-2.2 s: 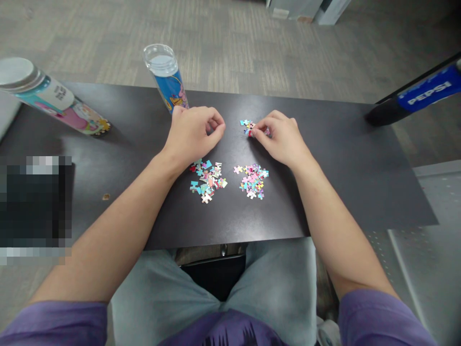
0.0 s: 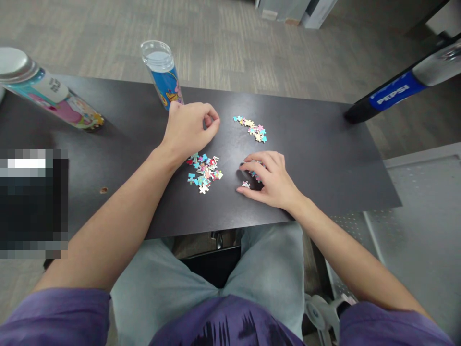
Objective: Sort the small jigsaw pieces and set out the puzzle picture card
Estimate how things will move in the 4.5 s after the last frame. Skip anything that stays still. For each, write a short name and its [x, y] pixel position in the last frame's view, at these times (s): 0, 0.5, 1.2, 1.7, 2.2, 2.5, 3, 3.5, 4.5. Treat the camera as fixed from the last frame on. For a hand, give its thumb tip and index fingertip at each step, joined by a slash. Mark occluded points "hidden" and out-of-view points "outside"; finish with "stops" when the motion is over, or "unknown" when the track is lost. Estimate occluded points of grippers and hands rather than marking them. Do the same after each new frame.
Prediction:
turquoise jigsaw piece: [264, 139] [264, 139] [263, 132] [224, 151] [215, 168] [215, 168] [215, 168] [215, 168] hidden
cream patterned jigsaw piece: hidden hidden [259, 138] [259, 138] [259, 138] [259, 138] [258, 139] [219, 148] hidden
left hand: [216, 124]/[216, 126] [213, 123]/[214, 125] [214, 123]/[215, 125] [218, 115]/[217, 120] [217, 118]/[216, 122] stops
right hand: [236, 188]/[238, 173] [259, 148]/[262, 143] [259, 134]/[265, 125] [217, 151]/[223, 136] [256, 123]/[260, 123] [257, 137]/[265, 132] [254, 144]/[260, 139] [220, 158]/[227, 151] [249, 137]/[252, 132]

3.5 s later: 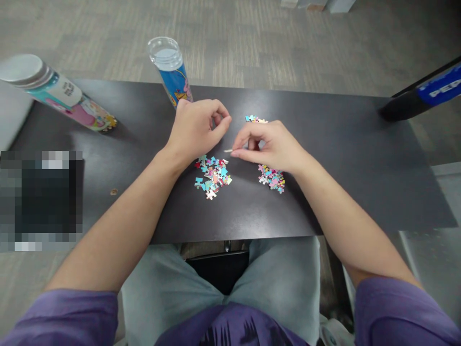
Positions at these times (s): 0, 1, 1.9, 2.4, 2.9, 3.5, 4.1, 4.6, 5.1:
pale yellow jigsaw piece: hidden hidden hidden [264, 134] [264, 136] [258, 165] [252, 197] [254, 200] [270, 183]
left hand: [226, 121]/[226, 123] [226, 122]/[225, 126] [226, 122]/[225, 126] [225, 122]/[224, 126] [225, 122]/[224, 126] [225, 121]/[224, 126] [256, 203]/[257, 195] [252, 200]/[251, 203] [264, 180]/[266, 186]
right hand: [228, 162]/[237, 154] [261, 138]/[265, 132] [257, 141]/[265, 131] [264, 141]/[273, 134] [263, 142]/[268, 134] [274, 157]/[273, 148] [268, 152]/[268, 143] [269, 153]/[274, 141] [278, 146]/[278, 140]

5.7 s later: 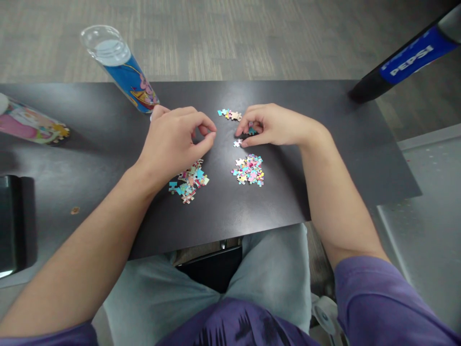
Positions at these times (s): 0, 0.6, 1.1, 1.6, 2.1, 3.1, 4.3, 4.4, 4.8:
pale pink jigsaw piece: [238, 143] [238, 143] [238, 143] [246, 153] stops
turquoise and cream jigsaw piece: [252, 131] [252, 131] [252, 131] [252, 131] [252, 131] [250, 133] [204, 170] stops
left hand: [210, 134]/[213, 137] [213, 137]/[214, 139] [228, 156]/[229, 148] [242, 180]/[244, 159] [235, 157]/[231, 145] [228, 151]/[225, 141] [199, 108]/[193, 113] [200, 112]/[195, 116] [199, 116]/[196, 121]
right hand: [238, 149]/[241, 139] [240, 153]/[242, 141] [245, 137]/[248, 132] [246, 133]/[252, 127] [245, 135]/[252, 126] [248, 139]/[254, 129] [225, 129]/[234, 124] [238, 121]/[249, 117] [245, 135]/[251, 128]

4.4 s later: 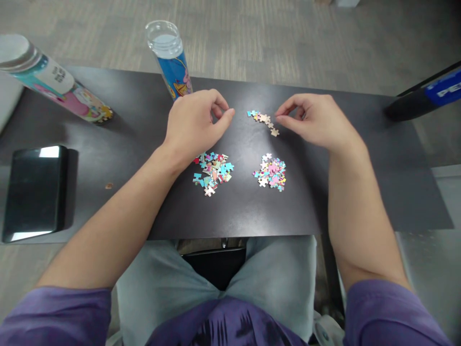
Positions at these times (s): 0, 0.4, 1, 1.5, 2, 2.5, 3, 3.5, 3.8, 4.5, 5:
beige jigsaw piece: [274, 132] [272, 132] [230, 146] hidden hidden hidden hidden hidden hidden hidden hidden
yellow and pink jigsaw piece: hidden [268, 124] [268, 124] [268, 124] [270, 129] [273, 139] hidden hidden hidden hidden hidden
yellow multicolored jigsaw piece: hidden hidden hidden hidden hidden hidden hidden hidden [255, 117] [261, 119] [265, 121]
right hand: [267, 124]/[278, 122] [270, 138]/[276, 132] [235, 151]/[235, 149] [268, 123]/[274, 122] [264, 138]/[274, 130] [266, 149]/[268, 143] [269, 156]/[269, 153] [257, 126]/[260, 119] [258, 129]/[265, 122] [256, 146]/[251, 145] [266, 127]/[265, 120]

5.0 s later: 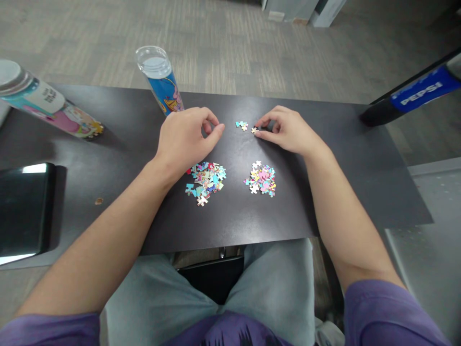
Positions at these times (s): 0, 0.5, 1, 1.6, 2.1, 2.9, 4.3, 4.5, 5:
pile of pink multicolored jigsaw pieces: [261, 179] [261, 179] [261, 179] [261, 179] [261, 179] [261, 179] [261, 179] [253, 183] [260, 164]
yellow multicolored jigsaw piece: [254, 130] [255, 136] [256, 139] [256, 146] hidden hidden hidden hidden hidden
left hand: [217, 129]/[216, 132] [217, 129]/[216, 132] [218, 129]/[216, 131] [219, 129]/[217, 132] [219, 130]/[218, 134] [220, 131]/[218, 134] [217, 115]/[212, 120] [218, 113]/[212, 120] [228, 142]/[225, 138]
right hand: [256, 136]/[254, 129] [251, 146]/[257, 136] [253, 146]/[258, 138] [252, 154]/[257, 140] [246, 131]/[248, 124] [238, 138]/[239, 134] [239, 178]/[240, 143] [231, 195]/[234, 160] [245, 160]/[244, 164]

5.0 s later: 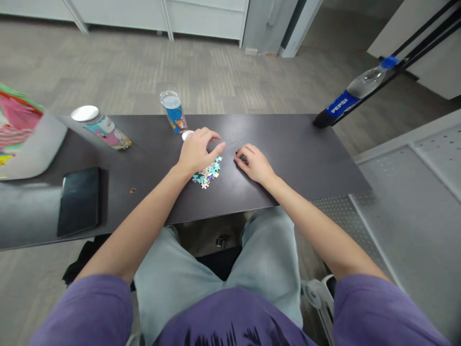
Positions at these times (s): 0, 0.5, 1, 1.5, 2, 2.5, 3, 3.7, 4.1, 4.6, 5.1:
pile of turquoise and red jigsaw pieces: [208, 172] [211, 170] [217, 165] [223, 156] [215, 151] stops
pile of pink multicolored jigsaw pieces: [243, 159] [247, 162] [253, 147] [257, 148] stops
light blue jigsaw piece: hidden hidden hidden hidden hidden [227, 150] [228, 150] [224, 167] [230, 156] [228, 167] [226, 167]
white and red jigsaw piece: hidden hidden hidden hidden hidden hidden [218, 145] [209, 176] [215, 176] stops
left hand: [220, 146]/[218, 143] [222, 182]/[211, 150] [228, 169]/[228, 155] [227, 158]/[233, 152] [216, 142]/[225, 136] [217, 159]/[214, 151] [217, 149]/[215, 148] [208, 172]/[211, 175] [213, 171]/[219, 178] [197, 143]/[186, 130] [173, 103]/[159, 102]
right hand: [234, 158]/[233, 162] [236, 162]/[239, 148] [246, 149]/[242, 144] [245, 133]/[244, 131] [238, 127]/[240, 130] [227, 153]/[227, 150] [225, 150]/[228, 147] [223, 167]/[225, 165] [227, 157]/[230, 155] [224, 166]/[227, 166] [223, 171]/[225, 169]

